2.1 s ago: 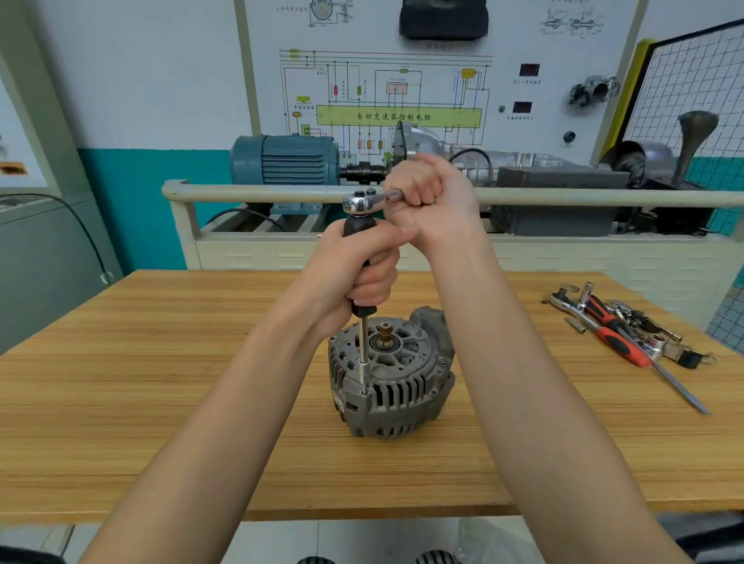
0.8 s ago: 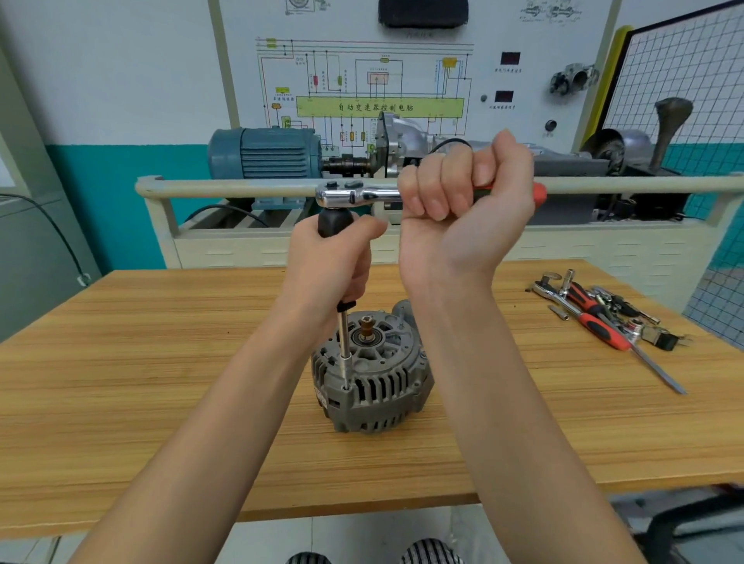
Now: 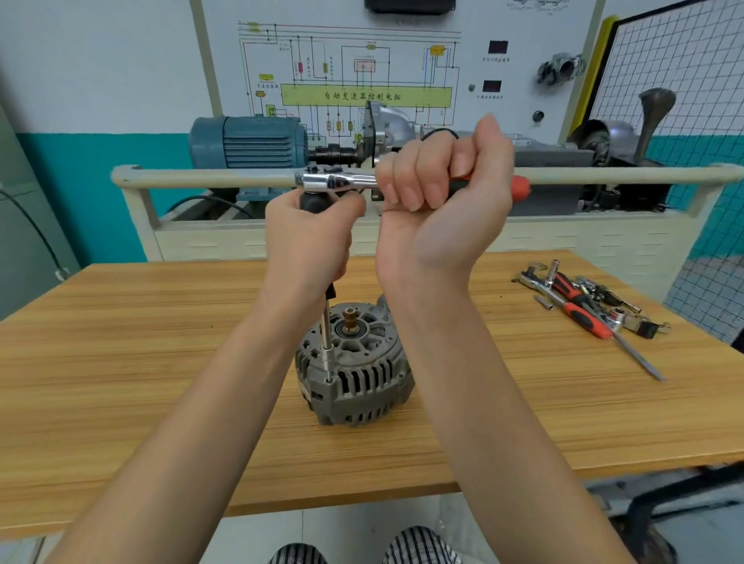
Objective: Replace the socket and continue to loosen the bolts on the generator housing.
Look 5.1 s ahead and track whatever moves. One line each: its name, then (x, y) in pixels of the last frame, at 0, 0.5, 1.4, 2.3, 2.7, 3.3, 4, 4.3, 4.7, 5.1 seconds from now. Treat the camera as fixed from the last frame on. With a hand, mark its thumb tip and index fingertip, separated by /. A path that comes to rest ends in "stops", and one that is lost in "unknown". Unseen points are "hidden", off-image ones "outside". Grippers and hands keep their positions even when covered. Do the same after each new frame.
ratchet wrench with black-handled socket extension: (324, 183) (318, 180) (315, 182) (317, 178) (314, 182) (310, 180) (311, 180) (309, 179) (315, 179) (307, 177)
left hand: (358, 210)/(334, 219) (374, 220)/(322, 245) (369, 213)/(322, 237) (367, 212)/(327, 239) (353, 211)/(321, 231) (370, 226)/(319, 247) (375, 239)/(343, 253) (361, 224)/(321, 243) (371, 232)/(331, 246) (363, 230)/(317, 253)
right hand: (459, 122)/(461, 177) (370, 131)/(400, 165) (368, 128)/(400, 160) (372, 134)/(400, 168) (460, 117)/(445, 195) (371, 125)/(400, 164) (381, 128)/(407, 160) (417, 125)/(432, 157) (452, 112)/(456, 159) (381, 129)/(406, 162)

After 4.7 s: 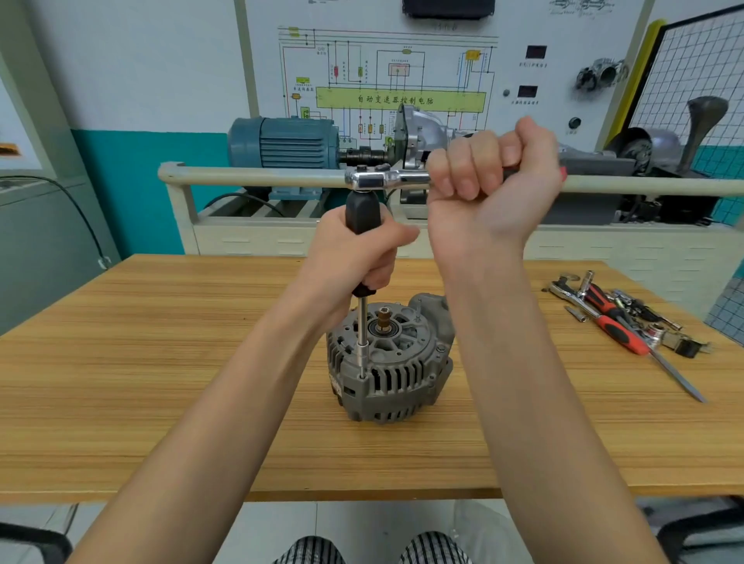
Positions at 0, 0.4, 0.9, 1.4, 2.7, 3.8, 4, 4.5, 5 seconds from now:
left hand: (415, 233)/(377, 245) (406, 231)/(364, 251) (405, 243)/(379, 255) (406, 214)/(367, 239) (397, 225)/(375, 240) (405, 228)/(375, 236) (419, 229)/(385, 239) (406, 217)/(377, 231) (431, 227)/(382, 246)
right hand: (505, 118)/(510, 165) (427, 133)/(454, 167) (506, 116)/(508, 170) (464, 130)/(482, 165) (513, 122)/(503, 187) (520, 118)/(505, 196) (472, 128)/(493, 168) (531, 122)/(516, 195) (419, 135)/(458, 160)

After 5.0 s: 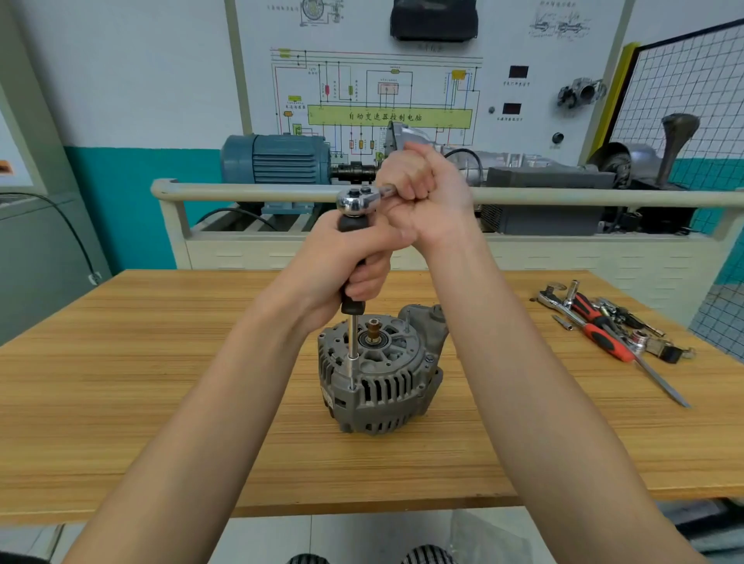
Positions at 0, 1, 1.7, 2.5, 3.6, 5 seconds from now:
left hand: (414, 242)/(367, 260) (410, 231)/(365, 252) (404, 241)/(371, 254) (398, 232)/(360, 247) (402, 245)/(357, 272) (383, 226)/(359, 245)
right hand: (403, 154)/(439, 179) (408, 157)/(439, 186) (451, 140)/(470, 177) (485, 138)/(486, 194) (418, 145)/(452, 180) (477, 145)/(473, 206)

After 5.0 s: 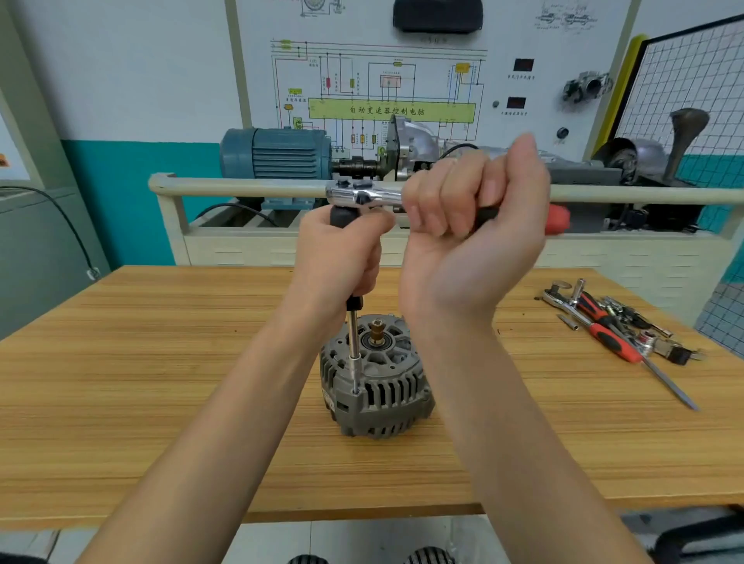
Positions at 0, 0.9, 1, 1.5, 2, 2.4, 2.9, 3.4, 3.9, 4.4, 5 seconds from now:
left hand: (388, 225)/(364, 245) (387, 222)/(360, 235) (383, 228)/(364, 239) (409, 239)/(359, 258) (384, 240)/(353, 255) (402, 228)/(370, 259) (394, 235)/(363, 257) (405, 213)/(357, 251) (405, 219)/(365, 249) (413, 235)/(360, 261) (416, 250)/(390, 264)
right hand: (494, 139)/(490, 205) (488, 134)/(494, 190) (502, 141)/(493, 208) (418, 145)/(445, 176) (479, 135)/(459, 214) (436, 140)/(462, 182) (514, 142)/(491, 229) (439, 134)/(467, 169) (497, 126)/(501, 183) (458, 138)/(485, 179) (460, 136)/(486, 170)

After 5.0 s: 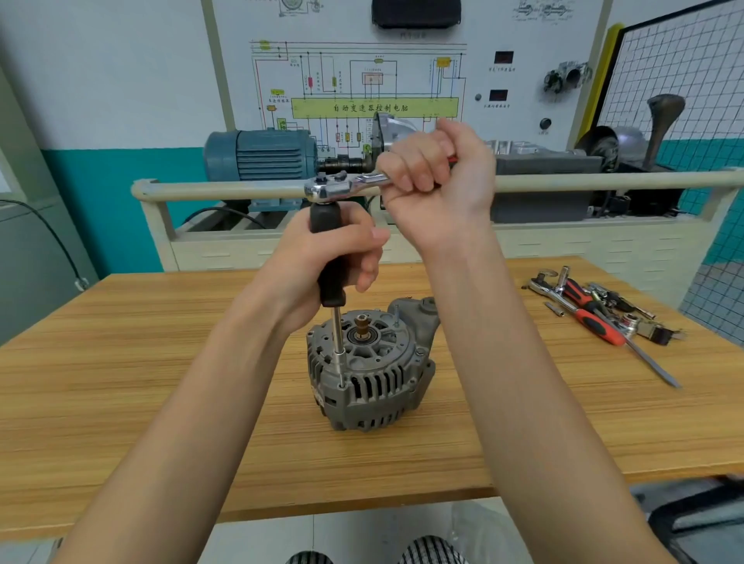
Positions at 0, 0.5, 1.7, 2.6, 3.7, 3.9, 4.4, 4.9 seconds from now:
left hand: (388, 243)/(364, 257) (378, 212)/(339, 246) (385, 223)/(346, 235) (372, 223)/(341, 240) (370, 221)/(337, 241) (389, 237)/(350, 254) (368, 226)/(335, 240) (395, 245)/(348, 265)
right hand: (429, 129)/(452, 162) (462, 134)/(472, 174) (466, 123)/(474, 173) (465, 128)/(454, 192) (464, 119)/(465, 188) (423, 127)/(448, 165) (456, 137)/(462, 186) (399, 131)/(431, 167)

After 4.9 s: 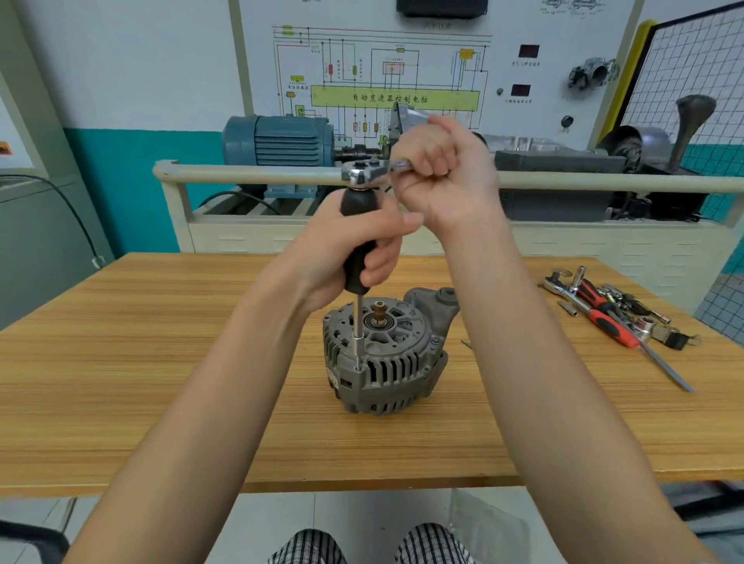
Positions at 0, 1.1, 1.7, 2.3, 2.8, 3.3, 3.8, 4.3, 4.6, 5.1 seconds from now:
left hand: (424, 229)/(378, 247) (409, 207)/(361, 232) (417, 221)/(379, 233) (393, 209)/(365, 220) (421, 218)/(377, 236) (382, 208)/(363, 224) (421, 222)/(372, 238) (387, 212)/(363, 227) (409, 222)/(379, 233) (398, 203)/(364, 221)
right hand: (431, 117)/(464, 154) (451, 122)/(474, 153) (465, 117)/(490, 152) (503, 120)/(489, 191) (438, 124)/(468, 158) (497, 118)/(481, 180) (422, 129)/(451, 160) (502, 118)/(496, 177) (478, 114)/(492, 157) (475, 123)/(486, 157)

